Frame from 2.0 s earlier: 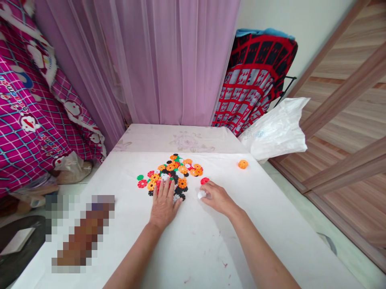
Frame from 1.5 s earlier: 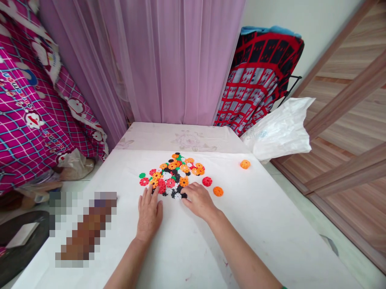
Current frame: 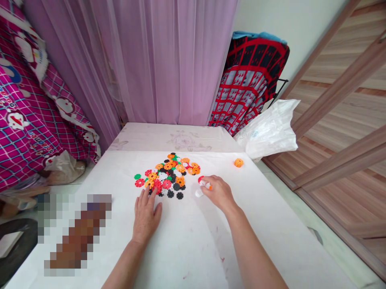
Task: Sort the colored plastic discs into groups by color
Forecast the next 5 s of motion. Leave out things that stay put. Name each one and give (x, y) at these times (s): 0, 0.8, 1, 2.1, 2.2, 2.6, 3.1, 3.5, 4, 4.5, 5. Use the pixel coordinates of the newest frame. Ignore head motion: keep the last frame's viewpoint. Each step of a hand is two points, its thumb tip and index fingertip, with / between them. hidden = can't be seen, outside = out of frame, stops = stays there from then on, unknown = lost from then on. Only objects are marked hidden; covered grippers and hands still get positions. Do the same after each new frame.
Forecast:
white disc: (203, 183) (200, 191) hidden hidden hidden hidden hidden hidden hidden hidden hidden
white disc: hidden hidden hidden (191, 185) (199, 186) (200, 191) hidden hidden hidden hidden hidden
white disc: hidden hidden hidden hidden hidden hidden hidden (179, 172) (188, 171) (202, 190) hidden
right hand: (203, 187)/(200, 182) (200, 192)/(197, 186) (189, 190)/(185, 191) (190, 188)/(189, 185) (200, 188)/(199, 185) (203, 194)/(202, 191) (195, 179)/(192, 180) (178, 176)/(179, 172) (190, 175)/(188, 170) (205, 195)/(199, 186) (206, 199)/(195, 190)

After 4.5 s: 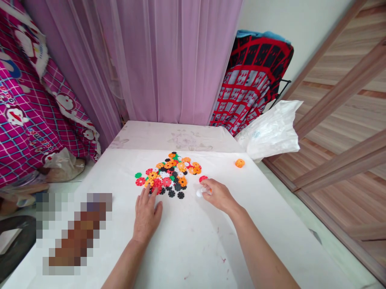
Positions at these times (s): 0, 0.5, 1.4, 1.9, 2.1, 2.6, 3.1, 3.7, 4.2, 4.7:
stack of white discs: (200, 193) (200, 193) (200, 191) (223, 172) (223, 167) (224, 162) stops
right hand: (206, 194)/(200, 186) (206, 199)/(196, 190) (202, 197)/(196, 192) (225, 178)/(220, 174) (224, 172)/(220, 168) (225, 166)/(221, 163) (227, 165)/(223, 159) (230, 170)/(226, 168) (229, 171)/(225, 170) (227, 189)/(220, 188)

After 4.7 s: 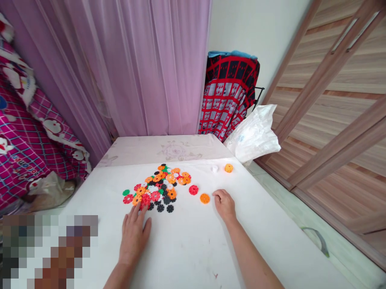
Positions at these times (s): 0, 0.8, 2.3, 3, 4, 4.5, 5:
red disc: hidden hidden (202, 181) (195, 189) hidden hidden hidden
red disc: hidden hidden hidden (170, 199) (171, 199) (199, 185) (196, 189)
left hand: (146, 219)/(148, 206) (143, 215)/(148, 207) (168, 189)/(163, 179) (131, 192)/(130, 187) (142, 191)/(137, 185) (136, 187)/(137, 183) (131, 188)/(133, 183)
right hand: (219, 197)/(212, 197) (214, 204)/(211, 198) (200, 184)/(200, 180) (195, 191)/(194, 188) (170, 202)/(169, 200) (200, 187)/(200, 185) (197, 191)/(196, 190)

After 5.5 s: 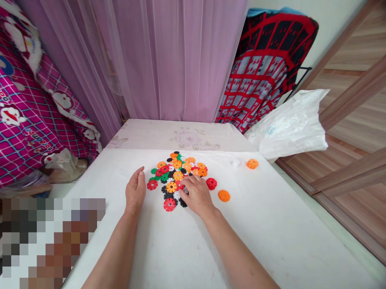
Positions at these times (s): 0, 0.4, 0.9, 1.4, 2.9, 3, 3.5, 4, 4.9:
red disc: (180, 185) (180, 186) (180, 187) (178, 187) (212, 181) (212, 181) hidden hidden hidden
red disc: (169, 205) (169, 205) (169, 205) (169, 205) (169, 205) (169, 205) (170, 205) (201, 180) hidden
right hand: (180, 189)/(179, 187) (171, 191)/(170, 186) (174, 190)/(175, 184) (175, 190)/(177, 186) (212, 184)/(211, 179) (213, 185)/(211, 180) (169, 211)/(172, 204) (201, 184)/(200, 179) (212, 175)/(209, 174)

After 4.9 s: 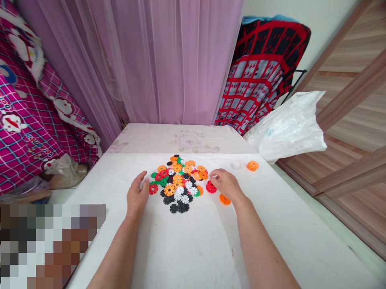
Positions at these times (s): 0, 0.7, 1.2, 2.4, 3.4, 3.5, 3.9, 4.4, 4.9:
red disc: hidden hidden (203, 172) (212, 183) hidden hidden hidden hidden hidden
small red disc: hidden hidden hidden hidden hidden hidden (193, 171) (198, 170) (208, 170)
right hand: (213, 178)/(209, 177) (209, 173)/(204, 173) (205, 176)/(203, 172) (213, 191)/(206, 177) (209, 192)/(205, 182) (204, 180)/(201, 177) (196, 170)/(189, 169) (199, 175)/(196, 169) (209, 175)/(205, 167)

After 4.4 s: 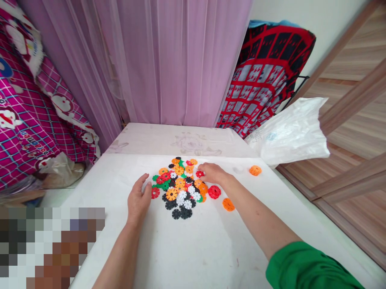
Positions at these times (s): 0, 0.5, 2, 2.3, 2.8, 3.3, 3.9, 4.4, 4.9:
stack of red discs: (214, 192) (214, 192) (222, 185) (246, 182) (250, 183) (249, 179) (248, 170) stops
small red disc: (200, 173) (210, 173) hidden hidden hidden hidden hidden hidden hidden
right hand: (202, 179)/(198, 172) (212, 179)/(208, 170) (224, 191)/(220, 185) (248, 187)/(245, 182) (260, 189)/(259, 177) (253, 189)/(248, 188) (250, 177)/(246, 178) (251, 179)/(246, 179) (252, 181)/(246, 178)

